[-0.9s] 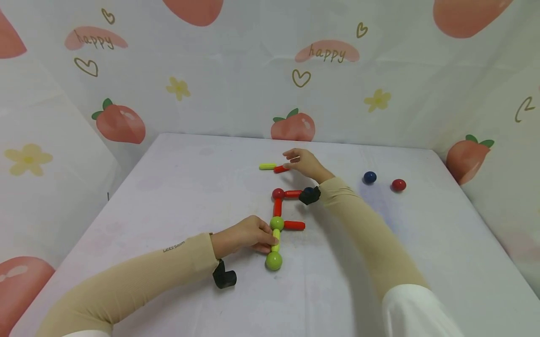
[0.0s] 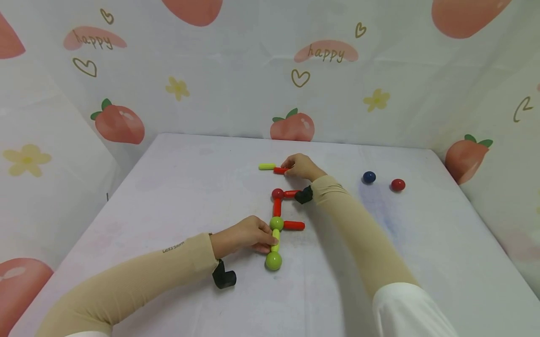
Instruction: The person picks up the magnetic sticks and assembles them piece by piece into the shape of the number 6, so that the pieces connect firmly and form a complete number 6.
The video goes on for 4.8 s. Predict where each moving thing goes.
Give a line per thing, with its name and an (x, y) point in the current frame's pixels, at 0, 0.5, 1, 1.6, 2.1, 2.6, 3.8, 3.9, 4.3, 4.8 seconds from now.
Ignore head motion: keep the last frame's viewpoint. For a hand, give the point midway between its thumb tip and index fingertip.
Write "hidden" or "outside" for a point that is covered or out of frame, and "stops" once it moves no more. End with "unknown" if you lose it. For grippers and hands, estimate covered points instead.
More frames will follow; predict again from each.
red magnetic stick: (282, 170) (284, 167) (289, 157) (293, 171) (295, 205) (296, 236) (294, 262) stops
right hand: (281, 171) (283, 167) (290, 159) (293, 173) (295, 207) (294, 239) (290, 265) stops

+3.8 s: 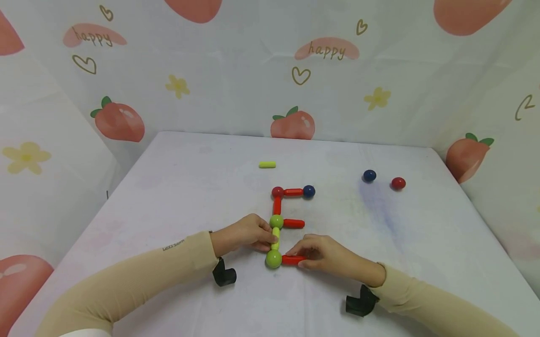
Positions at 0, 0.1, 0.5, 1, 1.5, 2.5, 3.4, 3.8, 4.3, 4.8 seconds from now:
left hand: (274, 243) (274, 243) (274, 243) (274, 242) (274, 243) (274, 242) (274, 243) (274, 243) (274, 241) (271, 221)
right hand: (290, 263) (290, 263) (290, 263) (290, 262) (292, 257) (352, 166) (366, 168) (364, 172) stops

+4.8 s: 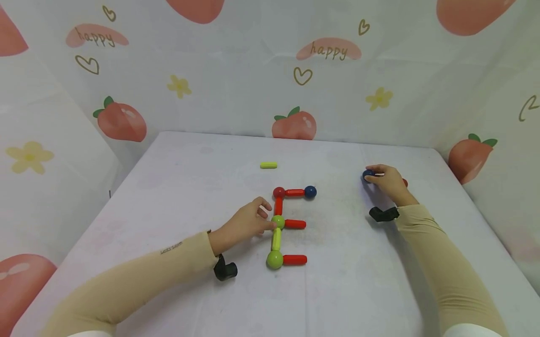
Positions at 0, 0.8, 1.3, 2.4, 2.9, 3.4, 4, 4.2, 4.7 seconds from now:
dark blue magnetic ball: (369, 176) (368, 176) (368, 176) (336, 188) (319, 206) (317, 219) (313, 223) stops
right hand: (365, 173) (366, 173) (366, 173) (332, 188) (314, 206) (311, 219) (307, 225) unknown

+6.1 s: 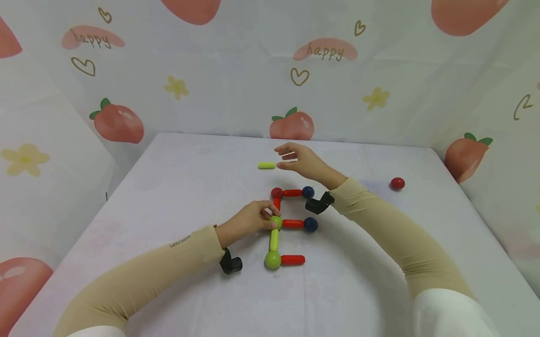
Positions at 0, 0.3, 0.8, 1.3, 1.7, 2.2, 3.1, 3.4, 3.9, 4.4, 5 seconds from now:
yellow-green magnetic stick: (267, 166) (267, 166) (267, 166) (266, 169) (267, 171) (270, 161) (298, 164) (307, 170) (316, 189) (322, 212) (324, 227)
right hand: (273, 158) (268, 152) (263, 161) (265, 169) (267, 170) (269, 161) (300, 166) (308, 173) (316, 191) (322, 216) (321, 229)

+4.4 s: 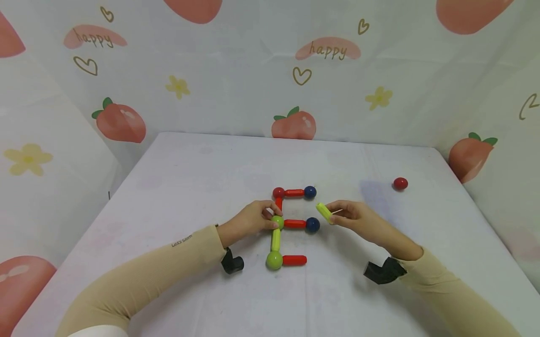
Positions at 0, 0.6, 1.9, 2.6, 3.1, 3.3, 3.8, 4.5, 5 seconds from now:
yellow-green magnetic stick: (325, 213) (326, 228) (317, 244) stops
right hand: (324, 216) (323, 230) (314, 242) (312, 243) (312, 243) (313, 242) (328, 215) (383, 160) (397, 165)

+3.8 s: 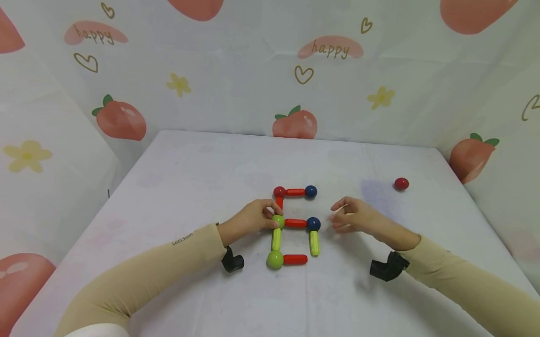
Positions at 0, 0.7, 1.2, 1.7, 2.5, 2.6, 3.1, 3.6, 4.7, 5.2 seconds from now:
red magnetic ball: (402, 184) (402, 184) (402, 184) (401, 185) (399, 185) (399, 185) (399, 184) (400, 184) (382, 181) (353, 192)
left hand: (278, 222) (278, 223) (278, 223) (278, 223) (277, 222) (276, 219) (285, 240) (286, 265) stops
right hand: (329, 215) (384, 161) (399, 165) (397, 181) (397, 183) (397, 183) (397, 183) (397, 183) (378, 180) (349, 193)

